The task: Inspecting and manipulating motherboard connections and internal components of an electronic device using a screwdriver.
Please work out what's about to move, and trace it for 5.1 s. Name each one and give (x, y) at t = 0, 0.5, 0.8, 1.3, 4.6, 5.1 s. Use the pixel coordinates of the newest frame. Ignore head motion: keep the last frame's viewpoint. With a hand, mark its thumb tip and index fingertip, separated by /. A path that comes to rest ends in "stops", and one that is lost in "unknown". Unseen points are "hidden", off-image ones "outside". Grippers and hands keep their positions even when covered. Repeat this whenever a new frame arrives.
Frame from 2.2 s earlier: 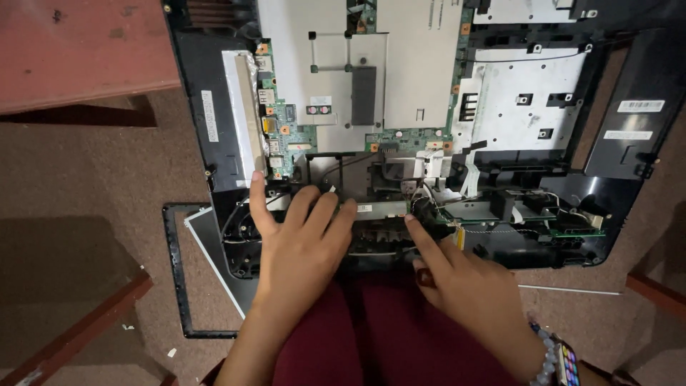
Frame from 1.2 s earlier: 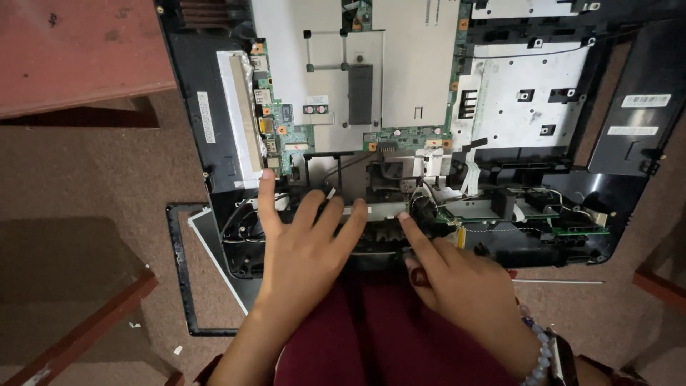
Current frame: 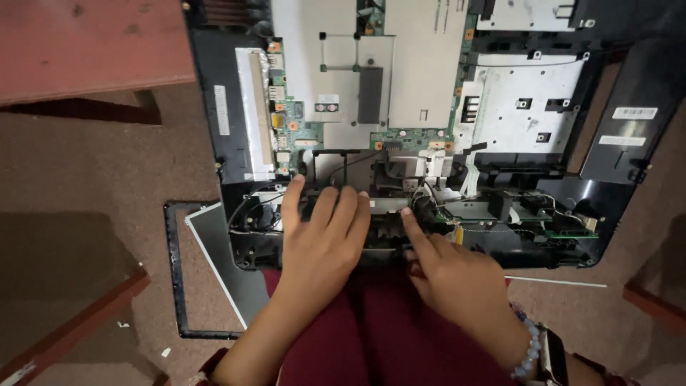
orange-handled screwdriver: (525, 280) (529, 285) (528, 286) (513, 278) (533, 224) (555, 253)
left hand: (358, 199)/(359, 201) (320, 217)/(315, 201) (336, 207)/(330, 201) (339, 208)/(333, 205) (308, 268)/(326, 270) (381, 289)/(388, 286)
right hand: (414, 259)/(404, 214) (416, 256)/(406, 215) (414, 254)/(402, 215) (402, 255)/(385, 209) (594, 210)/(609, 225) (647, 204)/(643, 219)

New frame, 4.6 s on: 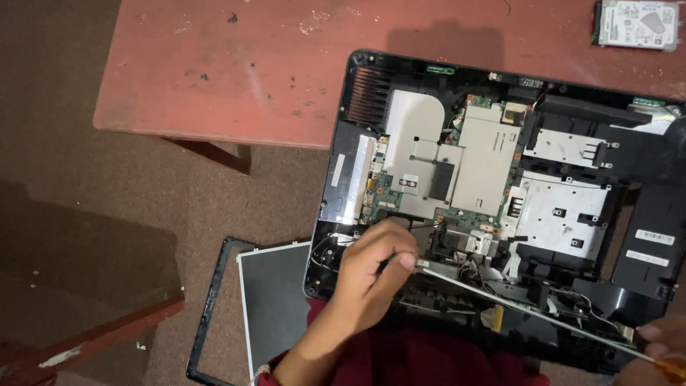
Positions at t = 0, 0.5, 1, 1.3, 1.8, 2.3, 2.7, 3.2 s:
orange-handled screwdriver: (573, 329) (601, 380) (582, 301) (573, 266) (573, 261) (545, 287) (555, 331) (526, 301)
left hand: (411, 253)/(414, 267) (453, 285)/(454, 293) (492, 276)/(494, 272) (486, 266)/(488, 264) (480, 266)/(482, 261) (476, 268)/(481, 267) (474, 275)/(478, 274) (477, 273)/(475, 272)
right hand: (638, 326)/(655, 345) outside (570, 316)/(557, 306) (536, 268)/(555, 253) (540, 262)/(558, 244) (506, 293)/(492, 256) (481, 303)/(488, 264) (475, 290)/(484, 272)

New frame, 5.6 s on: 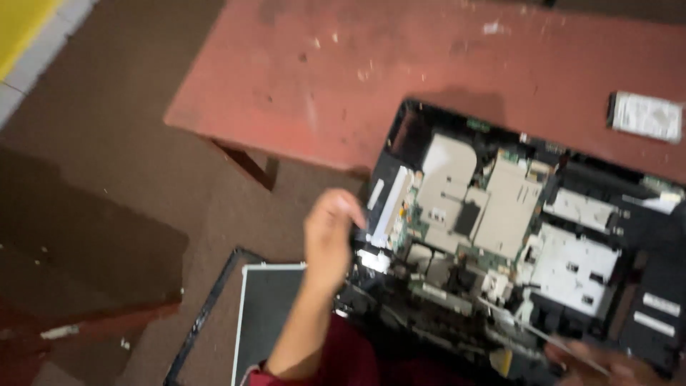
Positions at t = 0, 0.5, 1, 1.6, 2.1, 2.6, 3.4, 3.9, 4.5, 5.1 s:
orange-handled screwdriver: (552, 341) outside outside (576, 366) (457, 260) (455, 262) (434, 295) (417, 288) (438, 324) (435, 366)
left hand: (339, 200)/(355, 223) (432, 279)/(438, 300) (435, 286)/(441, 296) (426, 289)/(431, 284) (416, 289)/(405, 292) (404, 278)/(406, 286) (414, 287)/(418, 291) (409, 286)/(414, 286) (414, 288)/(418, 279) (419, 301)/(427, 296)
right hand: (624, 373)/(581, 340) outside/(573, 377) (564, 384)/(563, 348) (482, 309)/(466, 304) (419, 282)/(428, 290) (417, 280)/(422, 283) (411, 291)/(420, 279) (406, 293)/(409, 291) (421, 304)/(412, 283) (424, 330)/(414, 315)

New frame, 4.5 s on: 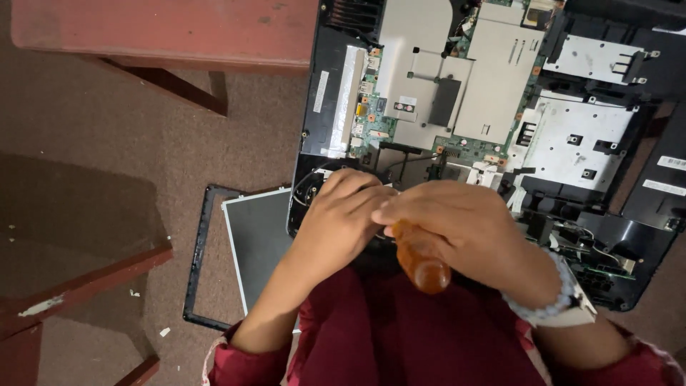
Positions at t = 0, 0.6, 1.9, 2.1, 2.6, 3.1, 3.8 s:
orange-handled screwdriver: (416, 253) (415, 301) (435, 246) (427, 250) (424, 252) (422, 251) (421, 247)
thin black cable with connector: (405, 162) (405, 162) (405, 162) (404, 156) (400, 161) (397, 163) (389, 163)
left hand: (389, 206)/(393, 195) (395, 223)/(404, 214) (364, 175)/(379, 166) (368, 164)/(377, 163) (379, 175)/(380, 171) (383, 170)/(384, 166) (362, 173)/(369, 173)
right hand: (392, 232)/(378, 209) (399, 260)/(386, 246) (450, 246)/(448, 239) (444, 245)/(441, 240) stops

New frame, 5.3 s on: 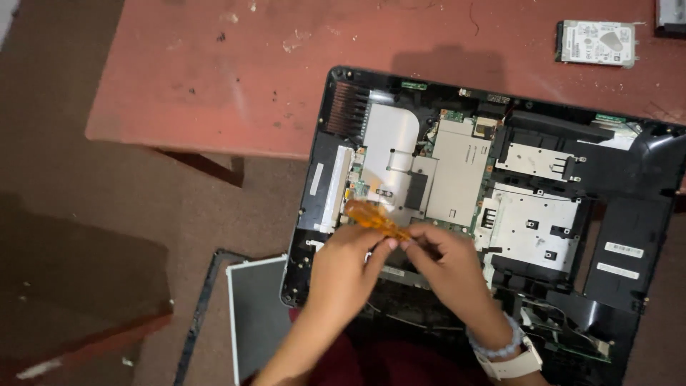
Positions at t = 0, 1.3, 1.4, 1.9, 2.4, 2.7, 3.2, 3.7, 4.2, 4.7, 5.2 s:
orange-handled screwdriver: (388, 226) (376, 211) (375, 213) (373, 209) (380, 210) (390, 212) (395, 219) (465, 227) (414, 181) (410, 266) (484, 175)
thin black cable with connector: hidden (369, 224) (370, 224) (372, 223) (355, 227) (353, 224) (350, 230) (349, 234) (378, 227) (380, 225) (380, 216)
left hand: (388, 242)/(390, 235) (362, 225)/(361, 236) (363, 225)/(360, 234) (367, 232)/(364, 232) (329, 238)/(331, 240) (324, 233)/(325, 235) (334, 236)/(335, 241) (314, 238)/(319, 240) (358, 239)/(358, 240) (355, 228)/(354, 243) (364, 225)/(367, 240)
right hand: (405, 246)/(398, 236) (390, 226)/(391, 215) (392, 227)/(391, 219) (392, 225)/(391, 217) (396, 224)/(396, 224) (394, 230)/(393, 227) (381, 256)/(378, 254) (464, 256)/(460, 267) (418, 207)/(411, 219) (431, 272)/(432, 277) (451, 208)/(454, 225)

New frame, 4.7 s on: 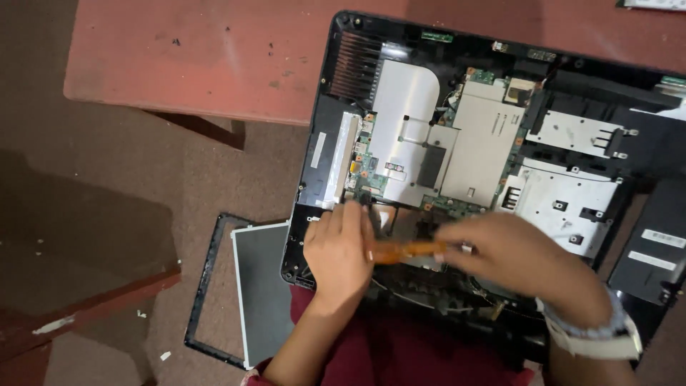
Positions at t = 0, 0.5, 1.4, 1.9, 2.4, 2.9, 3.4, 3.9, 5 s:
orange-handled screwdriver: (418, 250) (514, 155) (391, 169) (407, 158) (403, 153) (403, 156) (403, 155) (394, 170) (392, 172)
left hand: (360, 208)/(358, 224) (370, 208)/(372, 226) (364, 206)/(363, 218) (366, 200)/(365, 208) (368, 196)/(365, 204) (369, 200)/(360, 201) (369, 199)/(366, 206) (368, 197)/(367, 203) (364, 196)/(366, 205)
right hand: (441, 257)/(441, 262) (471, 192)/(473, 210) (405, 194)/(398, 187) (421, 178)/(414, 169) (421, 176)/(411, 167) (422, 180)/(415, 174) (416, 174)/(411, 170) (415, 188)/(403, 169) (417, 188)/(405, 167)

